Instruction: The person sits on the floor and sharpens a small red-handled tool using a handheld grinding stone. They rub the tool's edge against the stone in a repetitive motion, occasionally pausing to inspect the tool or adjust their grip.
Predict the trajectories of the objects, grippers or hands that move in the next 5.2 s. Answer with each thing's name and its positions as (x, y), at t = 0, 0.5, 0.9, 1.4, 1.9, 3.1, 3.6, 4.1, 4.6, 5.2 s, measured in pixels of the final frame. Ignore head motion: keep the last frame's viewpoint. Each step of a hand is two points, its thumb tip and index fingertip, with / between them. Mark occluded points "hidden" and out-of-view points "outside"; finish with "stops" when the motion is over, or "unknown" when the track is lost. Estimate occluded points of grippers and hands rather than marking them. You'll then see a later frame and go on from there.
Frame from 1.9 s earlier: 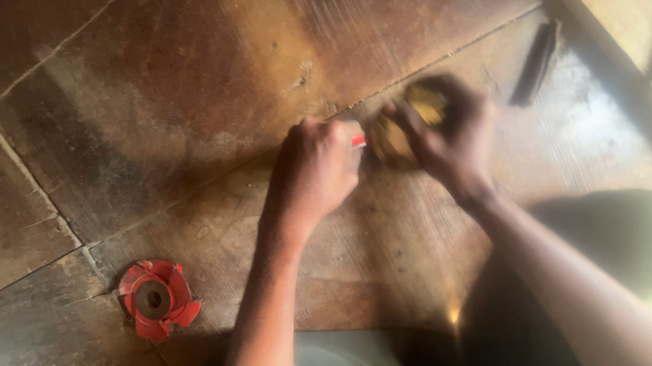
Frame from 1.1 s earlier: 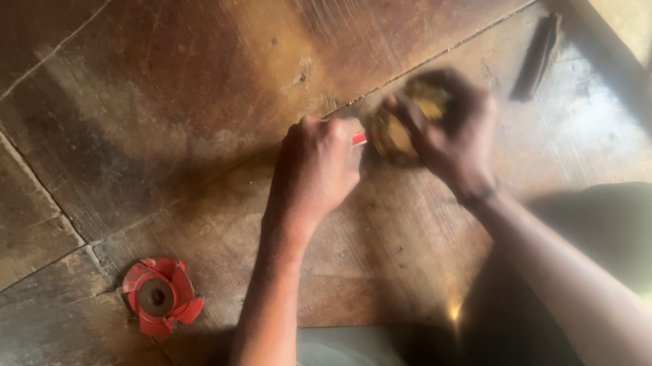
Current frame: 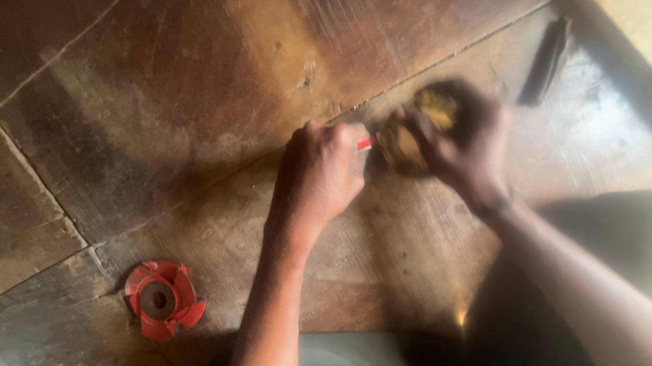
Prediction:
round grinding disc with yellow label: (422, 131) (410, 127) (423, 140) (401, 111) (415, 137) (415, 131) (402, 109) (420, 139) (402, 113) (404, 117)

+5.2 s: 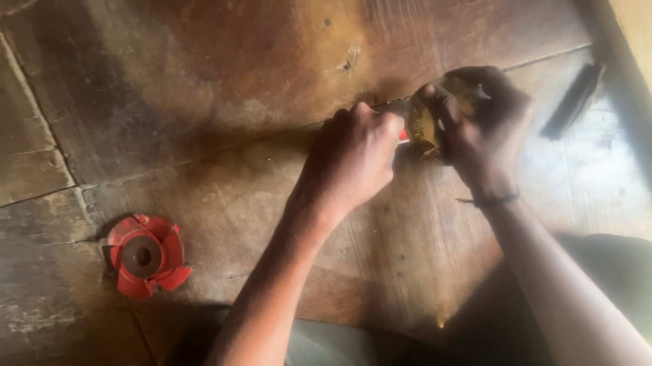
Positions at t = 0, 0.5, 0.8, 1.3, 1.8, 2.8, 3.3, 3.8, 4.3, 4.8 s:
round grinding disc with yellow label: (448, 119) (461, 144) (462, 148) (447, 115) (455, 150) (469, 201) (471, 197) (476, 200) (495, 165) (484, 143)
red cutter head: (402, 135) (407, 138) (409, 141) hidden hidden (409, 138) (416, 119) (413, 119) (411, 118) (405, 129)
left hand: (377, 145)/(383, 144) (386, 141)/(390, 135) (386, 143)/(388, 140) (403, 141)/(395, 137) (408, 139)/(397, 137) (368, 155)/(377, 158) (375, 125)/(403, 126) (379, 119)/(404, 115) (366, 116)/(373, 126) (365, 123)/(365, 126)
right hand: (438, 91)/(455, 82) (447, 102)/(463, 96) (439, 96)/(453, 89) (433, 99)/(446, 93) (426, 93)/(443, 84) (474, 186)/(454, 164) (453, 165)/(459, 160) (456, 168)/(462, 174) (505, 139)/(494, 129) (560, 168)/(465, 116)

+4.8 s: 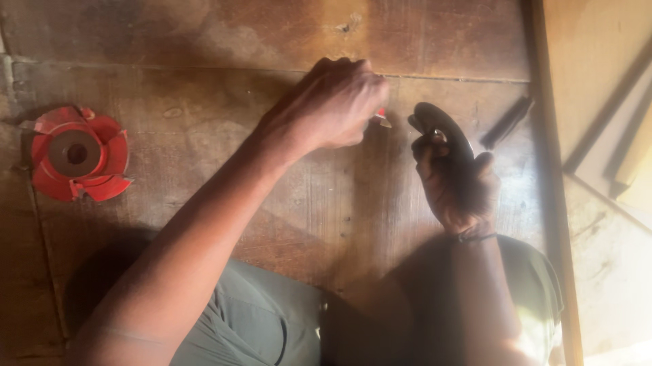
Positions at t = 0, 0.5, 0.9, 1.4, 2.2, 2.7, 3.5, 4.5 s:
round grinding disc with yellow label: (444, 136) (452, 125) (427, 136) (419, 138) (489, 110) (471, 124) (469, 124) (455, 145)
red cutter head: (380, 115) (381, 110) (384, 114) (383, 114) (356, 98) (470, 112) (406, 129) (372, 112)
left hand: (347, 100)/(347, 101) (352, 98)/(347, 100) (354, 100)/(355, 100) (350, 104)/(354, 103) (371, 105)/(387, 91) (458, 123)/(490, 116) (422, 114)/(438, 109) (352, 106)/(350, 113)
right hand: (497, 159)/(431, 115) (425, 146)/(432, 121) (416, 148)/(416, 127) (403, 141)/(405, 120) (455, 126)/(492, 103) (487, 120)/(472, 111) (482, 119)/(460, 117) (440, 172)/(448, 134)

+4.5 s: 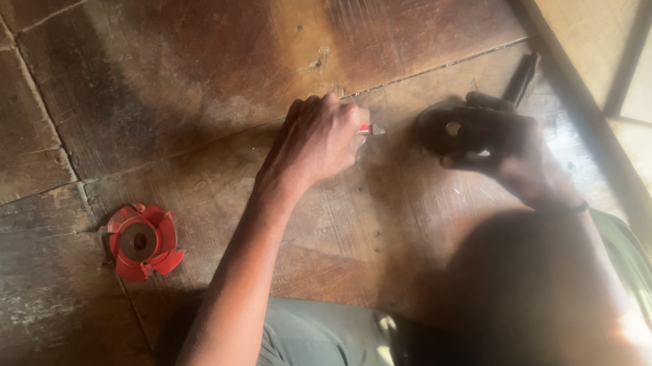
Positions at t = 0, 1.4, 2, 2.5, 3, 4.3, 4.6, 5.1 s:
round grinding disc with yellow label: (458, 130) (456, 103) (429, 115) (488, 91) (459, 107) (404, 124) stops
left hand: (345, 130)/(344, 138) (356, 137)/(352, 132) (349, 136)/(348, 135) (343, 133)/(344, 136) (350, 133)/(345, 133) (348, 141)/(348, 139) stops
right hand: (452, 162)/(447, 122) (418, 93)/(394, 83) (428, 108)/(429, 89) (500, 93)/(487, 84) (462, 109)/(465, 100) (387, 106)/(405, 94) (393, 109)/(409, 97) (389, 105)/(404, 99)

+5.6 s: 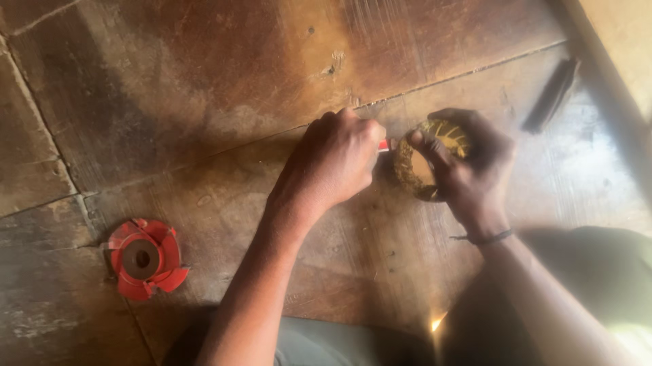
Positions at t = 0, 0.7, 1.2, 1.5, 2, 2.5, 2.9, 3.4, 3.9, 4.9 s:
round grinding disc with yellow label: (434, 158) (429, 135) (434, 155) (435, 153) (428, 127) (431, 148) (426, 129) (433, 161) (429, 142) (433, 159)
right hand: (411, 124)/(435, 104) (410, 116)/(429, 101) (413, 127)/(433, 109) (416, 125)/(436, 106) (412, 106)/(428, 88) (408, 120)/(430, 102) (413, 118)/(428, 100) (410, 125)/(434, 107) (413, 119)/(433, 108) (413, 135)/(435, 117)

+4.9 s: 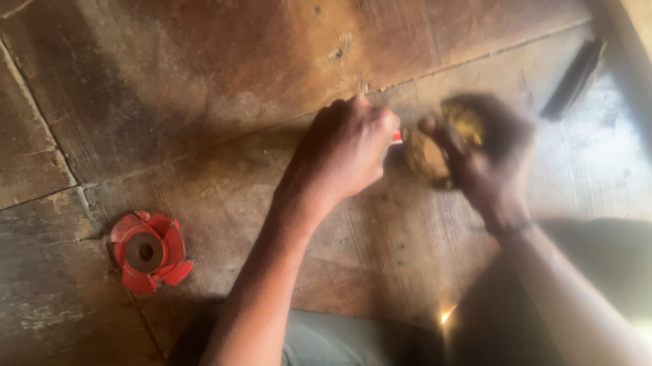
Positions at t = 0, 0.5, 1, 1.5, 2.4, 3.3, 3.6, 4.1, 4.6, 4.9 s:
round grinding disc with yellow label: (445, 143) (437, 114) (445, 147) (446, 124) (439, 117) (438, 111) (439, 113) (449, 147) (440, 116) (444, 110)
red cutter head: (396, 136) (394, 129) (396, 137) (398, 133) (395, 133) (395, 130) (396, 130) (403, 131) (401, 128) (404, 123)
left hand: (366, 133)/(372, 139) (368, 135)/(372, 142) (366, 132)/(368, 140) (368, 132)/(370, 140) (365, 133)/(371, 144) (365, 135)/(369, 144) (365, 135)/(372, 142) (371, 130)/(375, 135) (382, 132)/(378, 132) (385, 132)/(380, 128)
right hand: (425, 118)/(450, 98) (419, 98)/(440, 81) (416, 107)/(444, 87) (430, 100)/(452, 84) (425, 98)/(449, 80) (423, 94)/(443, 73) (423, 89)/(443, 74) (419, 102)/(445, 87) (429, 98)/(447, 89) (431, 98)/(451, 86)

